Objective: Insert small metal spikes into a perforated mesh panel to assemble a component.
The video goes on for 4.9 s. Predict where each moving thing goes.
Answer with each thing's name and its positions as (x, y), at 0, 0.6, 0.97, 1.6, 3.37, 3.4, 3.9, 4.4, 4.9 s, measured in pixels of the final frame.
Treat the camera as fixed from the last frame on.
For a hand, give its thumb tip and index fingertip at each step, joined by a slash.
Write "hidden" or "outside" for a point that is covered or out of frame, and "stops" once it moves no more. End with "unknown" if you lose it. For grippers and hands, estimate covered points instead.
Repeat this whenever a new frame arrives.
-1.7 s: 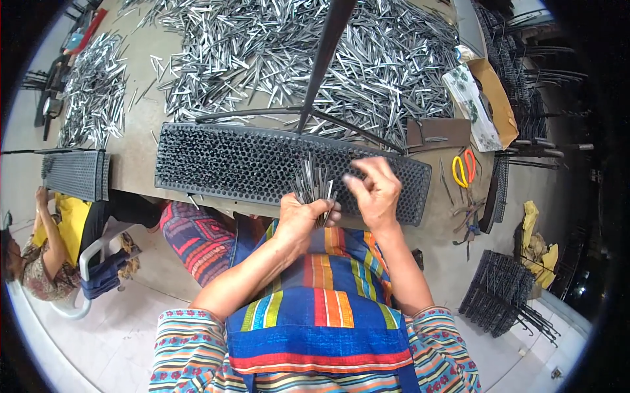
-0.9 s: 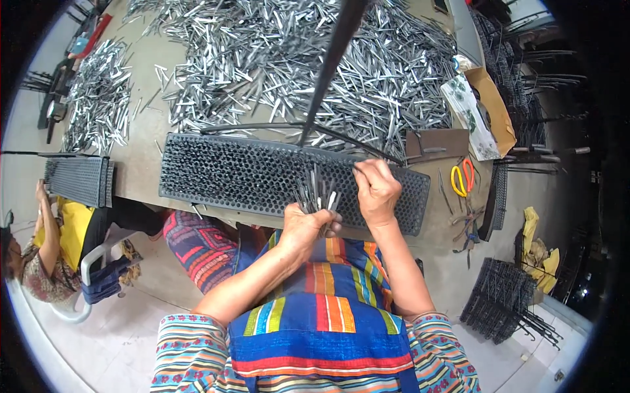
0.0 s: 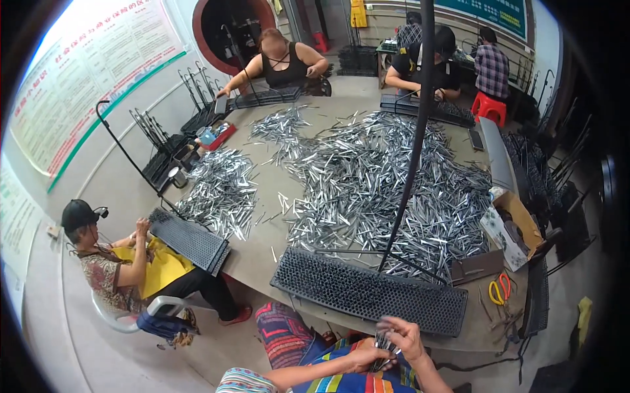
bundle of metal spikes: (382, 349) (375, 343) (375, 349) (378, 338) (372, 340) (373, 338) (390, 324) (386, 317) (375, 320)
metal spike: hidden hidden hidden (388, 343) (425, 288) (425, 287) (419, 289) (418, 289) hidden
left hand: (394, 355)/(395, 353) (386, 350)/(388, 350) (385, 357)/(388, 357) (387, 345)/(390, 343) (381, 349)/(383, 346) (382, 347)/(384, 344) (397, 334)/(399, 333) (396, 325)/(398, 323) (385, 329)/(386, 326)
right hand: (388, 332)/(383, 323) (388, 345)/(389, 344) (388, 352)/(388, 353) (392, 338)/(390, 340) (427, 288)/(427, 285) (427, 288)/(427, 285) (423, 291)/(423, 287) (419, 292)/(420, 287) (406, 301)/(409, 297)

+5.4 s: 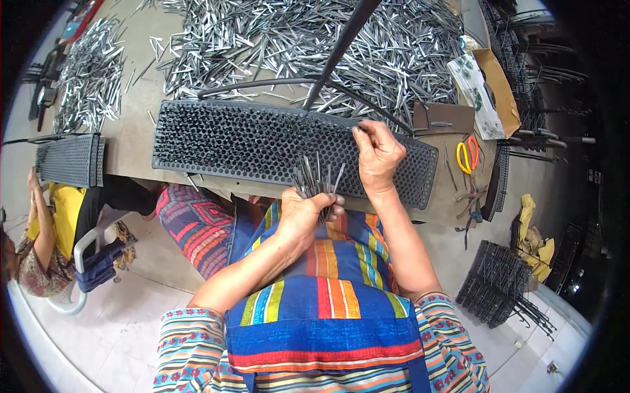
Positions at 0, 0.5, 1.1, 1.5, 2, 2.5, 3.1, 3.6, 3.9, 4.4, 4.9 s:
metal spike: hidden hidden (348, 189) (347, 179) (333, 169) (345, 185) (350, 185) (359, 133) (346, 133) hidden hidden
metal spike: hidden hidden hidden hidden hidden hidden hidden (341, 176) (341, 173) (353, 173) (378, 133)
left hand: (332, 197)/(336, 192) (334, 201)/(339, 197) (338, 208)/(341, 205) (337, 196)/(341, 194) (326, 190)/(330, 187) (333, 195)/(334, 190) (330, 197)/(334, 196) (335, 192)/(340, 193) (335, 190)/(340, 192) stops
right hand: (358, 128)/(361, 126) (348, 143)/(348, 134) (364, 138)/(369, 134) (359, 134)/(363, 131) (362, 140)/(364, 138) (349, 177)/(353, 172) (350, 181)/(355, 174) (363, 132)/(365, 130) (353, 140)/(352, 134) (359, 162)/(360, 161) (376, 135)/(379, 131)

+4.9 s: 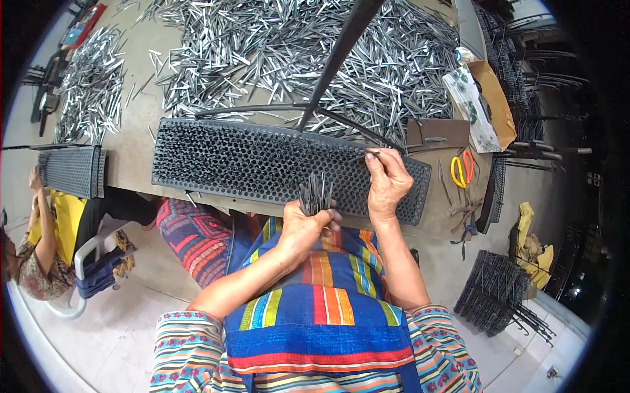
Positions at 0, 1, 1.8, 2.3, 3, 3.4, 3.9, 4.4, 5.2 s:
bundle of metal spikes: (316, 197) (325, 220) (321, 210) (320, 201) (323, 203) (324, 202) (325, 208) (313, 238) (304, 208)
metal spike: hidden hidden (342, 226) (365, 182) (361, 158) (349, 160) hidden hidden hidden
metal spike: hidden hidden hidden hidden hidden hidden (338, 201) (341, 158) hidden
left hand: (331, 211)/(334, 206) (340, 229)/(341, 231) (337, 223)/(340, 220) (337, 212)/(338, 214) (341, 213)/(343, 218) (342, 213)/(343, 218) (341, 226)/(343, 224) (322, 252)/(327, 246) (318, 223)/(322, 220)
right hand: (370, 155)/(372, 151) (441, 202)/(440, 203) (345, 209)/(344, 207) (373, 177)/(373, 172) (364, 160)/(364, 157) (354, 161)/(354, 155) (340, 194)/(339, 189) (337, 161)/(342, 158) (320, 217)/(318, 210)

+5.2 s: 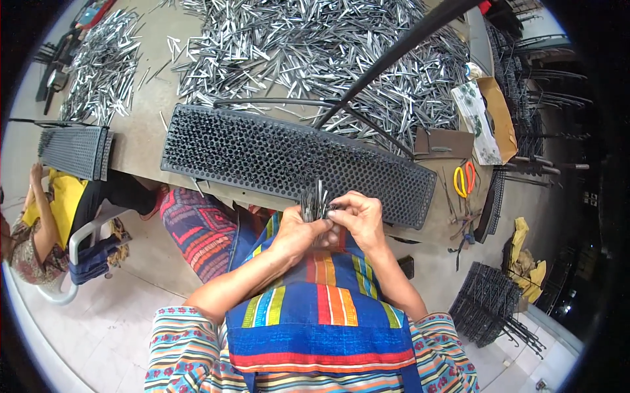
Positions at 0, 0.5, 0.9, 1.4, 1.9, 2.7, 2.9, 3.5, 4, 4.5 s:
bundle of metal spikes: (316, 206) (324, 224) (302, 209) (315, 205) (310, 202) (320, 198) (318, 198) (316, 197) (322, 196) (331, 214)
metal spike: (328, 209) (333, 209) (348, 181) hidden hidden hidden hidden hidden hidden hidden
metal spike: hidden hidden hidden (332, 208) (341, 200) (344, 166) (341, 159) hidden hidden hidden
metal spike: hidden hidden hidden hidden hidden hidden hidden (341, 200) (347, 161) hidden
left hand: (329, 222)/(333, 219) (337, 240)/(341, 234) (320, 222)/(324, 218) (333, 217)/(334, 215) (326, 215)/(329, 215) (337, 213)/(337, 208) (335, 214)/(336, 209) (338, 207)/(338, 202) (336, 212)/(339, 203) (341, 230)/(346, 223)
right hand: (331, 216)/(330, 209) (334, 194)/(331, 191) (358, 168)/(358, 166) (334, 201)/(333, 199) (351, 190)/(349, 188) (347, 168)/(348, 162) (345, 163)/(346, 157) (339, 191)/(339, 188) (354, 161)/(356, 156) (366, 166)/(369, 162)

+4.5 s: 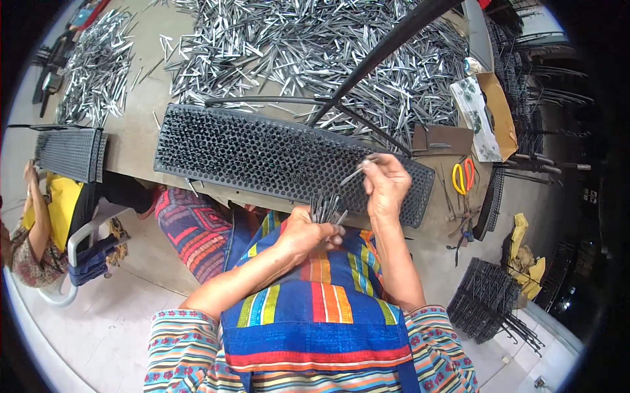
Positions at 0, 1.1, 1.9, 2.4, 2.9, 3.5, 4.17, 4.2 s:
bundle of metal spikes: (326, 213) (323, 204) (331, 234) (328, 218) (332, 214) (329, 202) (323, 198) (324, 197)
metal spike: hidden (341, 210) (382, 163) (372, 174) (369, 166) hidden hidden hidden
metal spike: hidden hidden hidden hidden hidden (347, 203) (375, 172) (376, 168)
left hand: (336, 229)/(341, 222) (339, 210)/(344, 210) (340, 251)/(346, 240) (340, 232)/(344, 228) (340, 228)/(345, 223) (343, 215)/(347, 210) (334, 207)/(337, 204) (334, 208)/(338, 204)
right hand: (361, 164)/(365, 160) (347, 199)/(348, 203) (384, 167)/(385, 161) (376, 174)/(377, 169) (375, 169)/(376, 163) (353, 199)/(353, 193) (374, 174)/(377, 173) (374, 171)/(377, 169)

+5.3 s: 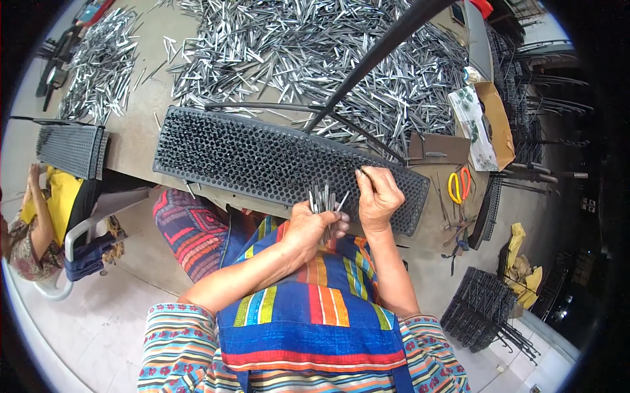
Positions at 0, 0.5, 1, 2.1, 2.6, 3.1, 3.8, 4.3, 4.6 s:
bundle of metal spikes: (326, 203) (325, 204) (324, 204) (324, 201) (304, 184) (71, 186) (271, 183) (311, 243) (308, 249)
metal spike: (358, 171) (358, 176) (357, 171) (363, 166) (363, 173) (366, 176) (370, 180) hidden hidden
left hand: (337, 215)/(340, 208) (337, 217)/(339, 211) (336, 217)/(339, 211) (333, 216)/(336, 210) (325, 212)/(338, 193) unknown
right hand: (361, 172)/(365, 168) (360, 177)/(362, 174) (360, 173)/(363, 168) (368, 172)/(370, 166) (368, 175)/(370, 171) (369, 178)/(371, 170) (367, 189)/(375, 178) (327, 222)/(320, 213) (315, 244)/(306, 233)

